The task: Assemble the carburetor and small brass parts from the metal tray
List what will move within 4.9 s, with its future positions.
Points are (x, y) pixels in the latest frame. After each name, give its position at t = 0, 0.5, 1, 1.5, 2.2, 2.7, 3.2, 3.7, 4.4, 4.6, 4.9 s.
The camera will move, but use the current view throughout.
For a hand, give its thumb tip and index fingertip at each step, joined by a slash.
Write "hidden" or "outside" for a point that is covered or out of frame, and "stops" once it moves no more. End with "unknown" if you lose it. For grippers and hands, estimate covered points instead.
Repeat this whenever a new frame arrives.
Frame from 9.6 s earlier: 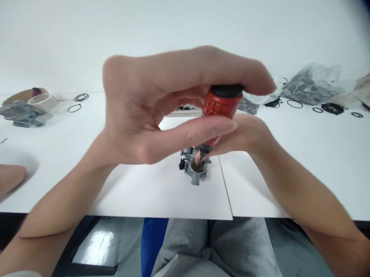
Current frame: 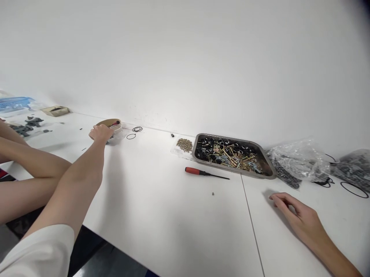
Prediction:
gray metal carburetor: (109, 138) (114, 128) (123, 112) (195, 171) (210, 215) (210, 221) (211, 224) (211, 220) (215, 229) (217, 228) (219, 221)
right hand: (273, 200)/(273, 200) (275, 197)/(271, 200) (275, 197)/(269, 199) (278, 201)/(272, 202) (228, 220)/(232, 221) (226, 238)/(228, 227) (223, 241)/(226, 229) (219, 241)/(225, 223) (222, 251)/(227, 230) (225, 253)/(232, 233) (229, 246)/(232, 224)

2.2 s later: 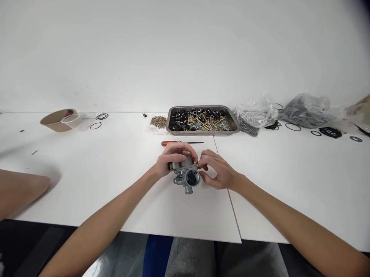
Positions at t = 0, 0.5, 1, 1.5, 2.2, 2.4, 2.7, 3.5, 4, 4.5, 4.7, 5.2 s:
gray metal carburetor: (186, 174) (185, 178) (185, 180) (186, 177) (192, 183) (193, 182) (195, 177) stops
left hand: (185, 160)/(196, 158) (187, 162)/(198, 161) (189, 165)/(199, 163) (190, 158)/(199, 159) (151, 128)/(158, 130) (153, 129)/(159, 131) (172, 142)/(172, 139) (176, 146)/(175, 144) stops
right hand: (201, 172)/(203, 172) (198, 186)/(198, 176) (196, 188)/(196, 178) (192, 190)/(196, 174) (197, 196)/(199, 180) (199, 197)/(203, 180) (202, 190)/(203, 174) (202, 154)/(202, 155) (202, 155)/(200, 156) (229, 100)/(224, 100) (226, 119)/(220, 117) (227, 119)/(222, 119)

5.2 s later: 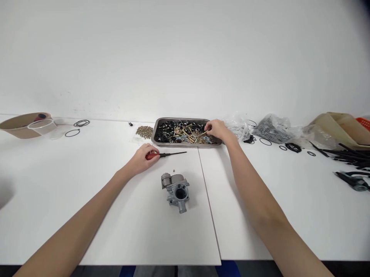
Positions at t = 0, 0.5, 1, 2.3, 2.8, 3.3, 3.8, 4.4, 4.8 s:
brass throttle shaft: (203, 133) (197, 130) (154, 142) (149, 144) (149, 146) (146, 144) (148, 143) (150, 146) (151, 147)
small black spring collar: hidden hidden hidden hidden (174, 139) (174, 138) (156, 145) (152, 150) (150, 151)
left hand: (159, 155)/(159, 154) (158, 153)/(160, 153) (159, 148)/(158, 139) (158, 147)/(153, 145) (159, 147)/(153, 145) (154, 142)/(149, 141) (146, 137)/(141, 136) (151, 140)/(145, 138) (153, 141)/(147, 139)
right hand: (210, 132)/(205, 132) (204, 131)/(199, 129) (159, 144)/(156, 137) (181, 138)/(178, 137) (176, 141)/(175, 141) (174, 138)/(173, 138) (160, 148)/(156, 144) (149, 158)/(151, 148) (148, 158)/(145, 143)

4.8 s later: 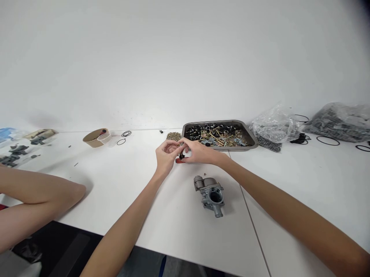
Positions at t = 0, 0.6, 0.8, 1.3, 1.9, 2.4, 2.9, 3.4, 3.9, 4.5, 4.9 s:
gray metal carburetor: (210, 195) (210, 195) (210, 195) (210, 195) (210, 196) (210, 195) (211, 195) (210, 197) (210, 195) (211, 197) (222, 216)
brass throttle shaft: (182, 152) (184, 157) (185, 153) (188, 154) (192, 200) (195, 200) (194, 199) (193, 202) (209, 201) (211, 200) (226, 224)
small black spring collar: (182, 155) (183, 153) (184, 147) (184, 148) (182, 193) (184, 193) (182, 196) (182, 200) (200, 202) (202, 201) (212, 223)
left hand: (184, 147)/(179, 145) (180, 145)/(179, 145) (183, 150)/(185, 144) (186, 151)/(185, 147) (186, 197)/(180, 194) (190, 195)/(184, 193) (187, 196)/(182, 197) (188, 198)/(182, 203) (200, 208)/(196, 202) (202, 206)/(201, 200) (206, 224)/(208, 219)
right hand: (181, 163)/(177, 148) (182, 161)/(179, 146) (186, 152)/(182, 140) (187, 145)/(185, 138) (204, 171)/(197, 183) (204, 171)/(197, 183) (205, 171)/(197, 182) (207, 170)/(199, 183) (210, 169)/(200, 184) (208, 172)/(202, 186) (215, 185)/(207, 198)

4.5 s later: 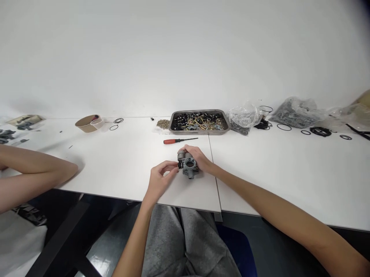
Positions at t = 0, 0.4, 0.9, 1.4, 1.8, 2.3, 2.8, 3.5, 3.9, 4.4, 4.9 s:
gray metal carburetor: (188, 163) (194, 175) (196, 176) stops
brass throttle shaft: (187, 164) (195, 178) (197, 179) stops
small black spring collar: (180, 165) (185, 178) stops
left hand: (179, 167)/(180, 165) (181, 178)/(183, 176) (182, 184)/(185, 176) (182, 184)/(185, 175) (183, 183)/(186, 176) (184, 179)/(185, 177) (185, 179)/(185, 178) (183, 179)/(185, 179) (177, 164)/(178, 169) (180, 140)/(180, 137) (179, 142)/(179, 141)
right hand: (186, 144)/(182, 156) (190, 152)/(184, 163) (194, 154)/(186, 163) (193, 155)/(185, 163) (194, 154)/(186, 163) (193, 154)/(185, 163) (193, 154)/(186, 164) (196, 150)/(190, 156) (202, 144)/(198, 151) (203, 144)/(200, 151) (200, 146)/(198, 153)

